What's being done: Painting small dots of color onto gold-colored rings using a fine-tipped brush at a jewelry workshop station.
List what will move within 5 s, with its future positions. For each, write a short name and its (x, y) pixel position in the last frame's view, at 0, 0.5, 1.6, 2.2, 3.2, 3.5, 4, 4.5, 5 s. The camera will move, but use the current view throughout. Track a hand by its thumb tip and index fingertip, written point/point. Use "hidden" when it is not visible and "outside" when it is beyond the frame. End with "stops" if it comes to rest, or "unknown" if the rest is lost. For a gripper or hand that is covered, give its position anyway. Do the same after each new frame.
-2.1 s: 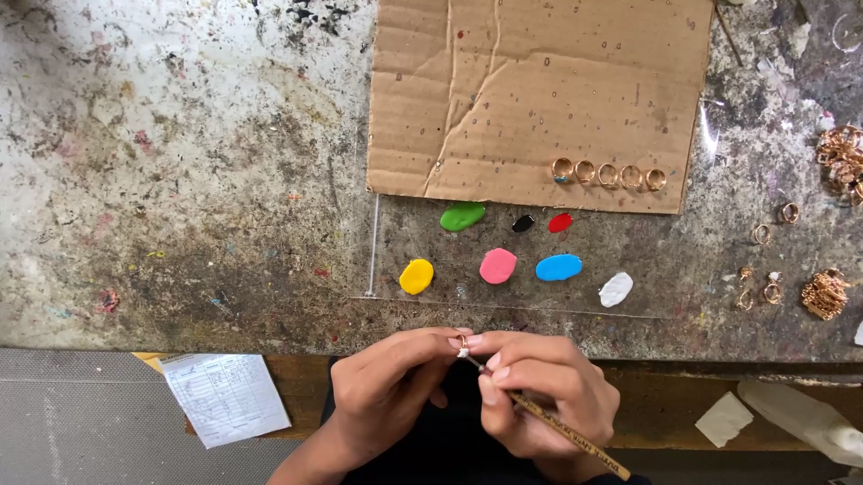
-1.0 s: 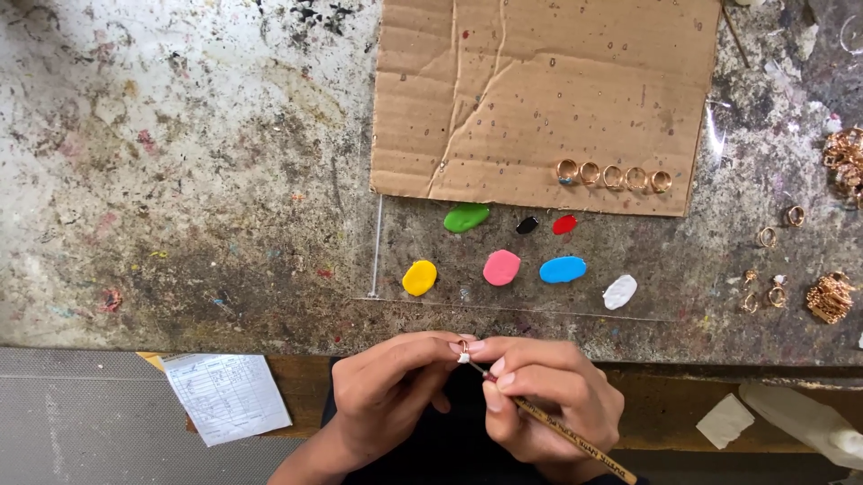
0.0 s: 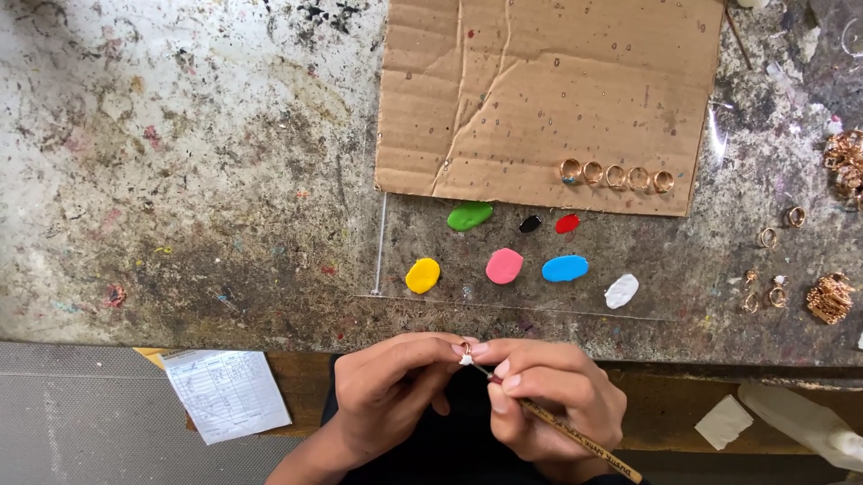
fine-tipped wooden brush: (562, 427) (563, 427) (559, 431) (545, 421) (644, 472) (638, 449) (635, 439) (642, 443) outside
gold ring with white ornament: (467, 353) (466, 355) (465, 357) (464, 373) (533, 221) (555, 172) stops
left hand: (451, 361)/(457, 355) (451, 363)/(460, 357) (449, 363)/(457, 358) (442, 373)/(458, 373) (507, 401)/(512, 418) (564, 160)/(548, 163) (559, 148)/(555, 153) (561, 148)/(563, 146) outside/(482, 451)
right hand: (496, 384)/(510, 383) (498, 383)/(513, 383) (495, 391)/(509, 389) (487, 370)/(488, 368) (604, 436)/(595, 429) (613, 406)/(606, 391) (614, 401)/(612, 386) (620, 404)/(615, 389) (703, 437)/(678, 417)

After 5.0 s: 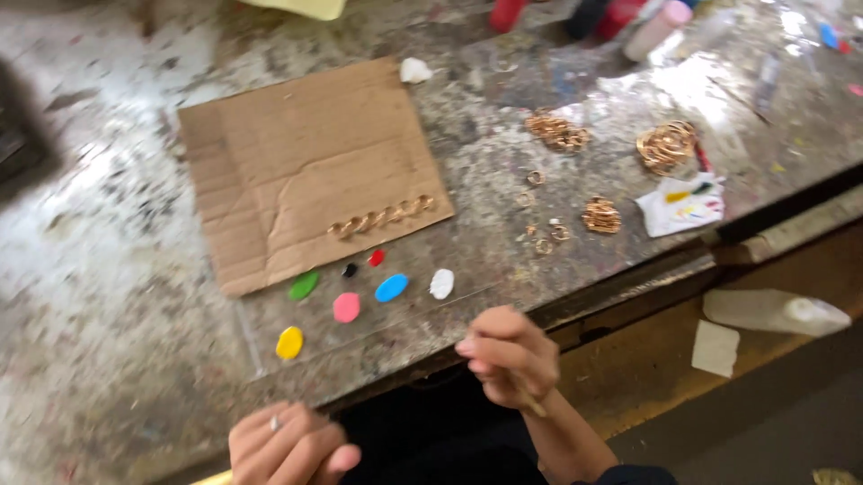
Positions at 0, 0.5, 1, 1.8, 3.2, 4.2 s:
fine-tipped wooden brush: (520, 388) (611, 267) (583, 257) (423, 373) (402, 383) (497, 310)
gold ring with small ornament: (560, 234) (560, 234) (559, 231) (390, 389) (379, 395) (366, 396)
left hand: (349, 453)/(335, 442) (336, 403)/(338, 440) (334, 396)/(335, 437) (366, 381)/(370, 380) (367, 387)/(356, 392) (353, 397)/(353, 392)
right hand: (484, 355)/(469, 350) (584, 239)/(588, 226) (557, 237)/(563, 222) (375, 400)/(381, 364) (369, 380)/(374, 377) (458, 292)/(470, 296)

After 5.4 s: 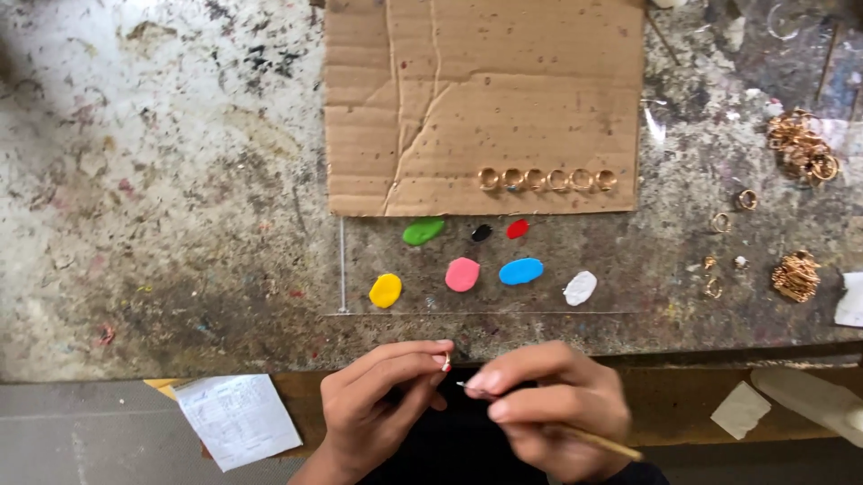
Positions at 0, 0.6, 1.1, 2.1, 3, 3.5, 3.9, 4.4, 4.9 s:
fine-tipped wooden brush: (556, 424) (532, 417) (524, 413) (520, 410) stops
right hand: (517, 426)/(501, 407) (468, 378)/(480, 384) stops

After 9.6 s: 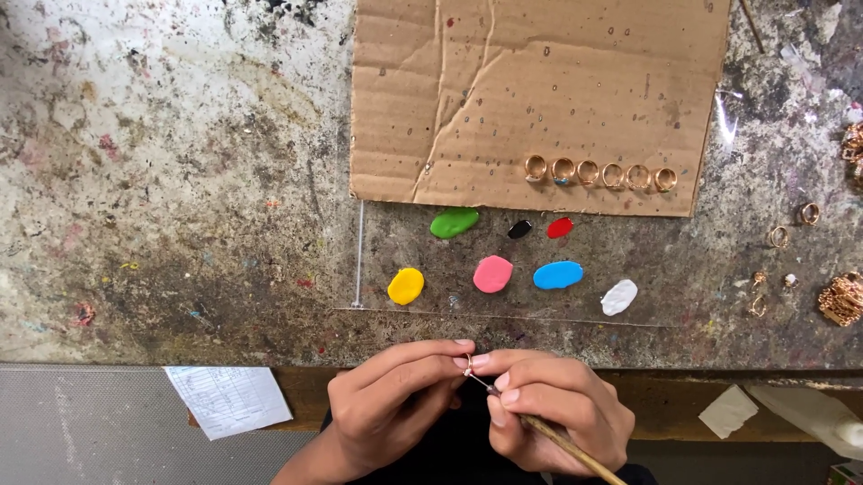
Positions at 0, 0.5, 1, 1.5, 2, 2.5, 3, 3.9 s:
fine-tipped wooden brush: (549, 432) (575, 438) (647, 471) (731, 452) (830, 437) outside (837, 477) (787, 428)
gold ring with small ornament: (468, 366) (466, 374) (464, 383) (465, 382) (478, 378) (456, 362) (481, 428) (529, 171)
left hand: (453, 374)/(464, 365) (451, 384)/(462, 373) (448, 386)/(457, 388) (449, 385)/(455, 387) (467, 385)/(470, 382) (441, 364)/(448, 361) (466, 425)/(470, 428) (524, 139)/(504, 156)
right hand: (498, 398)/(511, 395) (522, 400)/(555, 402) (610, 425)/(634, 430) (712, 403)/(728, 425) (830, 393)/(835, 413) outside outside (813, 412)/(809, 408)

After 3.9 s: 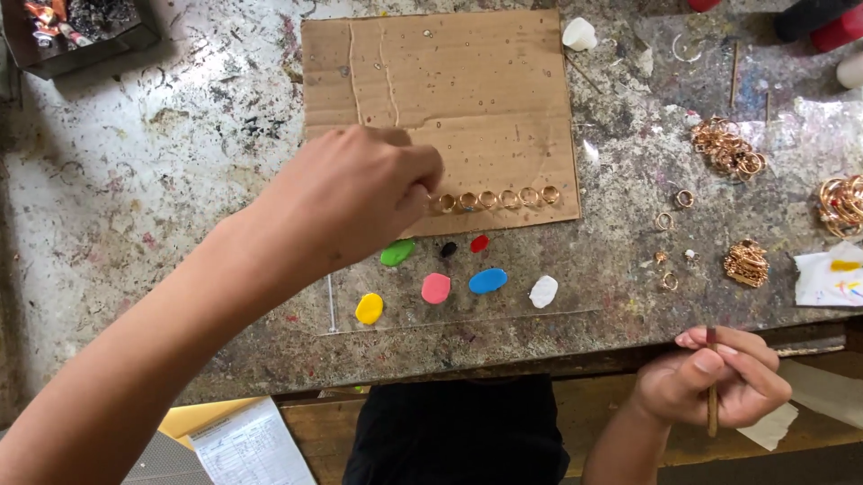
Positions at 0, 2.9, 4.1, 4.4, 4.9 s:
fine-tipped wooden brush: (712, 377) hidden (816, 374) (739, 357) (564, 320)
thin gold ring: (663, 221) hidden (384, 386) (412, 382) (423, 379)
left hand: (424, 182)/(419, 197) (466, 423)/(468, 417) (388, 383)/(400, 376) (414, 387)/(417, 383) (426, 383)/(425, 378)
right hand: (722, 356)/(730, 357) (663, 284)/(669, 277) (821, 334)/(817, 353) (760, 354)/(773, 357) (521, 297)/(528, 297)

